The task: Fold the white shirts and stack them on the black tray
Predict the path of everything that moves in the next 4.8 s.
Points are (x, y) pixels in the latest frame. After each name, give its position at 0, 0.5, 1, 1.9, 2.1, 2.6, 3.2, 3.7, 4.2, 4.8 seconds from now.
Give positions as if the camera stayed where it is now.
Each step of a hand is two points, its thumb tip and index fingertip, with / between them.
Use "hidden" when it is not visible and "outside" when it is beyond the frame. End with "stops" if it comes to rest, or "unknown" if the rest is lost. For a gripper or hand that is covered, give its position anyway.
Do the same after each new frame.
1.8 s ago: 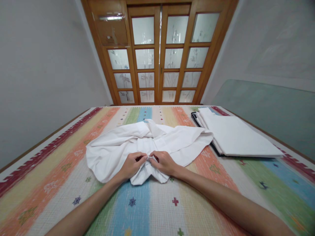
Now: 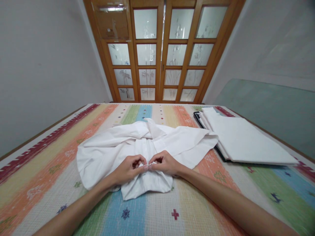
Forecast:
white button-up shirt: (145, 147) (144, 153) (143, 171) (145, 171) (151, 171) (152, 168) (154, 169) (151, 171) (146, 171) (146, 170)
left hand: (148, 168)/(146, 168) (146, 168)/(142, 172) (135, 149)/(137, 140) (104, 129)/(101, 133) (79, 128)/(78, 125) (134, 150)/(133, 146) (152, 169)/(150, 167) (146, 183)/(136, 181) (140, 178)/(123, 175) (127, 156)/(133, 147)
right hand: (148, 168)/(148, 168) (153, 180)/(150, 180) (155, 161)/(148, 153) (186, 125)/(183, 127) (199, 117)/(196, 118) (186, 124)/(182, 118) (162, 159)/(156, 153) (160, 158)/(157, 153) (151, 158)/(148, 149) (160, 151)/(155, 155)

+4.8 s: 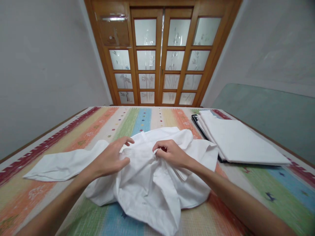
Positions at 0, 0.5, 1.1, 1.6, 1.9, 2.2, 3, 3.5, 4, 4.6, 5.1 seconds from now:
left hand: (128, 156)/(133, 147) (147, 160)/(145, 166) (146, 154)/(146, 161) (147, 155)/(148, 157) (147, 155)/(147, 158) (147, 155)/(147, 157) (149, 158)/(147, 161) (146, 156)/(143, 160) (147, 158)/(143, 161) (148, 158)/(145, 157) (147, 157)/(144, 158)
right hand: (159, 151)/(154, 155) (154, 155)/(151, 158) (153, 152)/(151, 155) (149, 157)/(149, 157) (148, 156)/(147, 157) (149, 156)/(147, 156) (154, 158)/(149, 159) (148, 160)/(149, 158) (149, 162)/(150, 161) (148, 162)/(148, 162) (146, 162)/(151, 163)

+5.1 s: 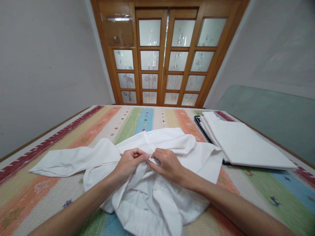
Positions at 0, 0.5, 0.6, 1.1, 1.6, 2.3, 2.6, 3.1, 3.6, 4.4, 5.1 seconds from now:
white button-up shirt: (148, 173) (147, 174) (147, 174) (148, 182) (149, 184) (148, 184) (148, 180) (148, 182) (148, 176) (149, 179) (147, 175)
left hand: (150, 156)/(147, 158) (150, 158)/(147, 159) (150, 159)/(147, 160) (154, 176)/(149, 176) (152, 173)/(151, 174) (149, 165)/(146, 163) (137, 154)/(133, 151) (144, 178)/(148, 168) (151, 191)/(148, 165) (154, 163)/(152, 163) (144, 149)/(146, 150)
right hand: (149, 161)/(153, 163) (148, 162)/(152, 166) (148, 164)/(151, 168) (156, 183)/(160, 187) (155, 182)/(158, 186) (152, 168)/(152, 171) (164, 156)/(167, 160) (171, 153)/(170, 156) (162, 130)/(162, 132) (157, 157)/(158, 156) (148, 151)/(150, 153)

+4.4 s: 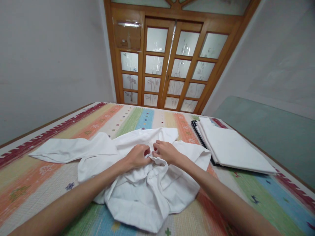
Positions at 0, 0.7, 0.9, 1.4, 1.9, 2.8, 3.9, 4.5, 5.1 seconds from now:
left hand: (151, 158)/(149, 158) (143, 145)/(145, 145) (144, 146)/(145, 147) (145, 147)/(145, 149) (146, 147)/(146, 149) (147, 148)/(146, 148) (149, 147)/(146, 150) (145, 145)/(143, 147) (143, 148)/(140, 150)
right hand: (154, 153)/(155, 152) (146, 147)/(147, 150) (148, 148)/(147, 150) (150, 149)/(148, 151) (148, 149)/(148, 151) (147, 150)/(147, 152) (147, 150)/(148, 152) (153, 150)/(153, 152) (154, 146)/(154, 142)

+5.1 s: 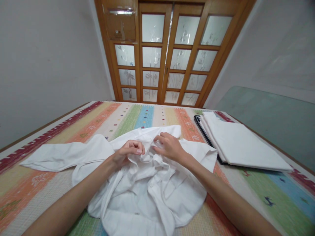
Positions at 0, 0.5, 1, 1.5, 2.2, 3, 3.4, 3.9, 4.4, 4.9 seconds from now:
left hand: (142, 153)/(140, 155) (150, 151)/(143, 154) (152, 148)/(149, 152) (151, 148)/(150, 152) (152, 148)/(151, 151) (149, 145)/(149, 148) stops
right hand: (155, 148)/(155, 143) (158, 141)/(152, 141) (152, 147)/(151, 148) (151, 146)/(151, 148) (151, 143)/(152, 148) (151, 145)/(152, 148) (150, 147)/(152, 148) (150, 149)/(152, 150) stops

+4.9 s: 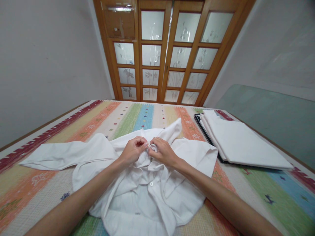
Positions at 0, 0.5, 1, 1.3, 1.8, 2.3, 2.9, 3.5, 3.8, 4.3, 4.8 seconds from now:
left hand: (150, 144)/(147, 148) (151, 145)/(147, 148) (149, 149)/(149, 151) (148, 150)/(149, 151) (147, 148)/(148, 148) (147, 146)/(147, 147) (148, 145)/(147, 147) (140, 160)/(138, 162) (130, 173)/(132, 175) (130, 159)/(131, 160) (150, 150)/(146, 149)
right hand: (149, 149)/(151, 150) (149, 151)/(152, 151) (150, 153)/(150, 154) (150, 153)/(150, 153) (149, 151)/(149, 151) (148, 149)/(149, 150) (149, 148)/(150, 149) (159, 152)/(158, 152) (160, 155)/(156, 148) (149, 150)/(150, 151) (148, 149)/(150, 149)

